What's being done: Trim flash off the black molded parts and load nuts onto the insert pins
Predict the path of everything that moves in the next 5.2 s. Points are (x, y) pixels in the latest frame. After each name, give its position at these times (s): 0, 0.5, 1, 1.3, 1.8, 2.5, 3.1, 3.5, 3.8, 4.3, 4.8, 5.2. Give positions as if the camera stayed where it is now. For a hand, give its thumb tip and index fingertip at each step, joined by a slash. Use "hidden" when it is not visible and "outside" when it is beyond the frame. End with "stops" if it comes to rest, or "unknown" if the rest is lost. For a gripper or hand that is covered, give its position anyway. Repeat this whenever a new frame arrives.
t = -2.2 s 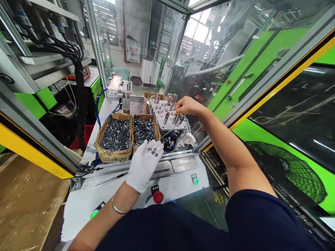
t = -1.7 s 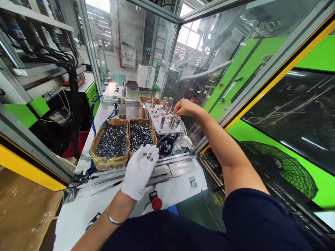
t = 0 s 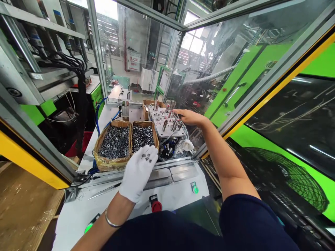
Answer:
first handful of small metal nuts: (147, 158) (136, 154) (135, 152) (134, 152) hidden hidden hidden hidden hidden hidden hidden hidden
left hand: (142, 150)/(148, 144) (129, 145)/(135, 140) (123, 145)/(131, 140) (124, 144)/(131, 142) (125, 140)/(122, 130) (116, 146)/(106, 136) (114, 149)/(105, 138) (118, 150)/(106, 137) (117, 148)/(105, 136) (118, 149)/(111, 138) (127, 136)/(135, 133) (136, 137)/(144, 134)

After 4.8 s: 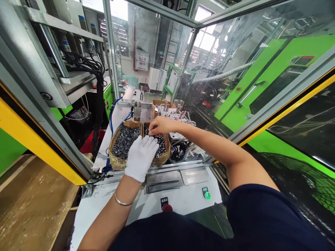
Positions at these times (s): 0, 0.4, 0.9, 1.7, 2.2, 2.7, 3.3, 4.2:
left hand: (140, 138)/(148, 135) (148, 139)/(157, 136) (150, 141)/(155, 138) (150, 141)/(154, 138) (151, 141)/(154, 139) (154, 144)/(153, 138) (155, 141)/(157, 138) (146, 136)/(154, 133)
right hand: (150, 136)/(150, 137) (162, 121)/(158, 123) (170, 113)/(170, 115) (172, 114)/(168, 114) (173, 114)/(170, 115) (171, 110)/(171, 111) (170, 111)/(171, 112) (156, 144)/(154, 147)

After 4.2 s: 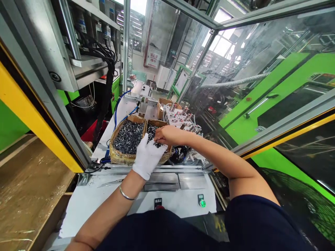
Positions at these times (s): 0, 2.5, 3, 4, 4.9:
left hand: (149, 133)/(158, 131) (157, 143)/(156, 136) (152, 140)/(155, 135) (155, 138)/(158, 132) (159, 147)/(164, 135)

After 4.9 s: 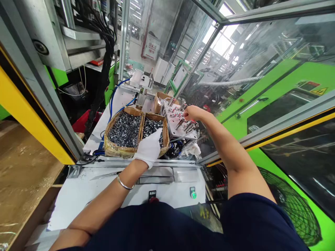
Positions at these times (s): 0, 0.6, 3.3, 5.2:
left hand: (156, 140)/(162, 129) (156, 136)/(160, 124) outside outside
right hand: (186, 118)/(184, 118) (186, 123)/(187, 125) outside outside

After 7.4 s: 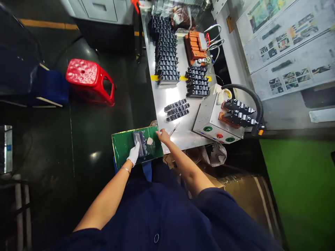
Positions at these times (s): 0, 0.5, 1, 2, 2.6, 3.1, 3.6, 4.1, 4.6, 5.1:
black molded plastic cover: (140, 143) (141, 145) (179, 146) (177, 179) (180, 183) (178, 179) (180, 179) (183, 183) (180, 179) (180, 173)
thin metal trimming knife: (172, 132) (175, 134) (185, 132) (197, 135) (207, 141) (209, 149) (208, 146) (212, 148) (196, 148) (193, 148)
left hand: (140, 142)/(142, 146) (144, 137)/(144, 144) (173, 149)/(175, 149) (177, 169)/(166, 140) (184, 174)/(172, 142) (180, 170)/(170, 139) (180, 170)/(169, 140) (184, 173)/(174, 142) (179, 171)/(166, 142) (178, 167)/(164, 139)
right hand: (157, 133)/(160, 132) (176, 128)/(175, 130) (189, 138)/(178, 139) (209, 145)/(205, 148) (224, 162)/(210, 152) (210, 172)/(210, 164) (210, 167)/(210, 161) (217, 171)/(214, 163) (214, 173)/(210, 169) (208, 170)/(202, 168)

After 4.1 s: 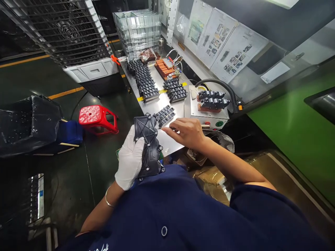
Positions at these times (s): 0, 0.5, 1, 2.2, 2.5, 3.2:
black molded plastic cover: (148, 146) (149, 147) (149, 144) (146, 154) (145, 148) (160, 147)
thin metal trimming knife: (179, 128) (169, 132) (167, 133) (181, 127) (181, 130) hidden
left hand: (142, 137)/(136, 124) (142, 138)/(134, 126) (141, 137)/(133, 125) (150, 138)/(149, 126) (146, 135)/(143, 122) (152, 148)/(155, 147)
right hand: (161, 130)/(172, 132) (162, 132)/(171, 137) (161, 133)/(168, 139) (163, 134)/(173, 135) (163, 136)/(172, 137) (165, 147)/(165, 143)

